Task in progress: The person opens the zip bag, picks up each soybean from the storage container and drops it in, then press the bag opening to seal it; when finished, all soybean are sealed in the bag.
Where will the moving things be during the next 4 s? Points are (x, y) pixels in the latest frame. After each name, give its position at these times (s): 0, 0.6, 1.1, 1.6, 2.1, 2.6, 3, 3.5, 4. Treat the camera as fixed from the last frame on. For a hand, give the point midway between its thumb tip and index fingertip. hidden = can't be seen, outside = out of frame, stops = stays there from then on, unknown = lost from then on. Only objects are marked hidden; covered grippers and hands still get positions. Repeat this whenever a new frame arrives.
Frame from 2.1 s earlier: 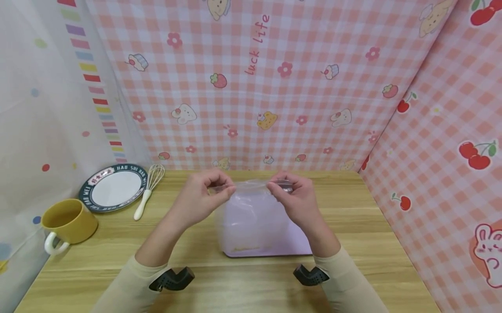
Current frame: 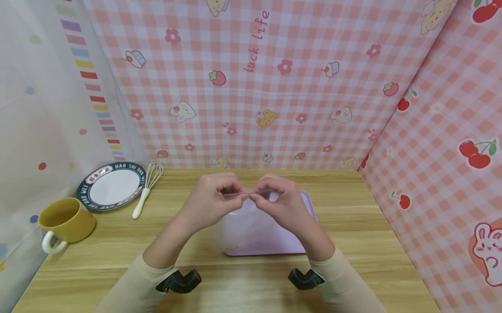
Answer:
clear plastic zip bag with soybeans: (252, 223) (249, 216) (241, 214) (209, 217) (188, 220) (187, 216) (188, 215) (190, 214) hidden
left hand: (244, 195) (228, 191) (213, 179) (182, 180) (167, 180) (170, 173) (173, 175) (174, 175) unknown
right hand: (251, 194) (268, 186) (270, 180) (241, 182) (218, 182) (213, 176) stops

